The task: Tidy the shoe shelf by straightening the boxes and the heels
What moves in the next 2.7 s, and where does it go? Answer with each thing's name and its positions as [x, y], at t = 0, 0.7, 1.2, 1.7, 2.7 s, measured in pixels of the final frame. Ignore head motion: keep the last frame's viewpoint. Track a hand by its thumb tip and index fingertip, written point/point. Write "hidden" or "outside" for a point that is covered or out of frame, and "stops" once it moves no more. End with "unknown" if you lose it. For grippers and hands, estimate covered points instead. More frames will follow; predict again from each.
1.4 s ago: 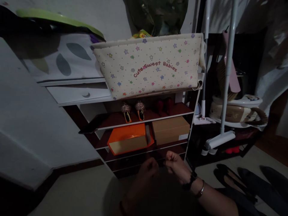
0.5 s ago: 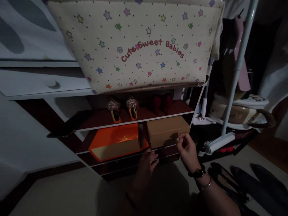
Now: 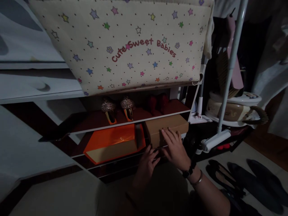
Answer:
brown UGG shoe box: [166, 129] [170, 128] [176, 144] [181, 166] [168, 134]
left hand: [154, 153]/[152, 146] [145, 152]/[148, 147] [128, 158]/[129, 157] [135, 159]/[142, 153] [116, 168]/[117, 164]
right hand: [166, 146]/[163, 130] [171, 143]/[165, 137] [189, 180]/[182, 186] [213, 180]/[206, 170] [179, 136]/[186, 127]

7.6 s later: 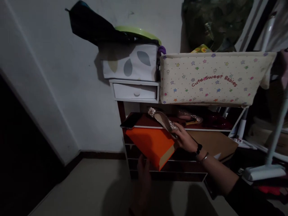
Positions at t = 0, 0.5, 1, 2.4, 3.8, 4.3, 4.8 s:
glittery gold high heel: [163, 121] [164, 126] [165, 146] [162, 123] [162, 114] stops
left hand: [146, 158]/[143, 154] [139, 153]/[133, 150] [151, 133]/[145, 127] unknown
right hand: [177, 138]/[169, 133] [180, 145]/[173, 139] [181, 171]/[179, 165] [174, 142]/[167, 134] [215, 175]/[208, 172] unknown

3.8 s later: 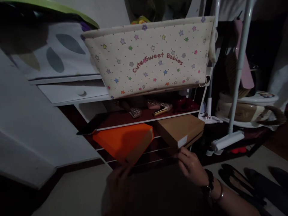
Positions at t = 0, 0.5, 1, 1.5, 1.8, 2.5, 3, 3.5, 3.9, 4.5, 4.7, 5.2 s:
left hand: [131, 177]/[130, 165] [165, 184]/[165, 176] [169, 179]/[170, 167] [175, 167]/[172, 152] [177, 161]/[170, 146] [162, 160]/[161, 156] [153, 166]/[154, 162] [170, 181]/[169, 180] [171, 184]/[171, 186] unknown

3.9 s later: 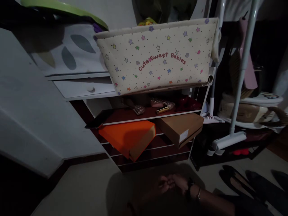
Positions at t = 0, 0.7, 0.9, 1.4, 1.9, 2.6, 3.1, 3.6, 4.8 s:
brown UGG shoe box: [181, 128] [181, 128] [181, 128] [181, 128] [181, 128] [181, 128] [182, 127] [183, 137] [190, 151]
right hand: [165, 177]/[166, 181] [162, 151]/[167, 159] [165, 133]/[172, 149] [190, 125]/[184, 150] [189, 126]/[185, 149] [201, 123]/[200, 128] [183, 141]/[185, 125] [184, 160]/[176, 156] [214, 171]/[209, 164]

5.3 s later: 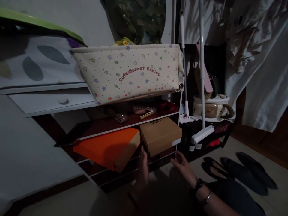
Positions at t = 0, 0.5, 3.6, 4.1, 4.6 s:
brown UGG shoe box: [161, 136] [162, 134] [160, 130] stops
left hand: [143, 150]/[142, 145] [151, 149]/[145, 143] [144, 139]/[143, 134] [144, 139]/[143, 135] [150, 147]/[146, 142]

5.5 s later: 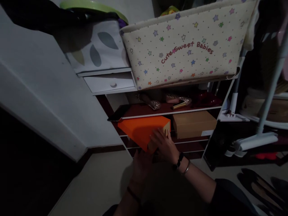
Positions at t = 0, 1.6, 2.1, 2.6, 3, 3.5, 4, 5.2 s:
orange shoe box: [144, 132] [150, 166] [151, 160] [154, 161] [155, 154] [151, 143] [149, 136] [153, 128]
right hand: [158, 147]/[149, 136] [157, 210]/[154, 193] [182, 198]/[185, 169] [182, 174]/[185, 155] [181, 162]/[182, 158] [168, 160]/[172, 148] [162, 157]/[169, 137] [165, 143]/[167, 128]

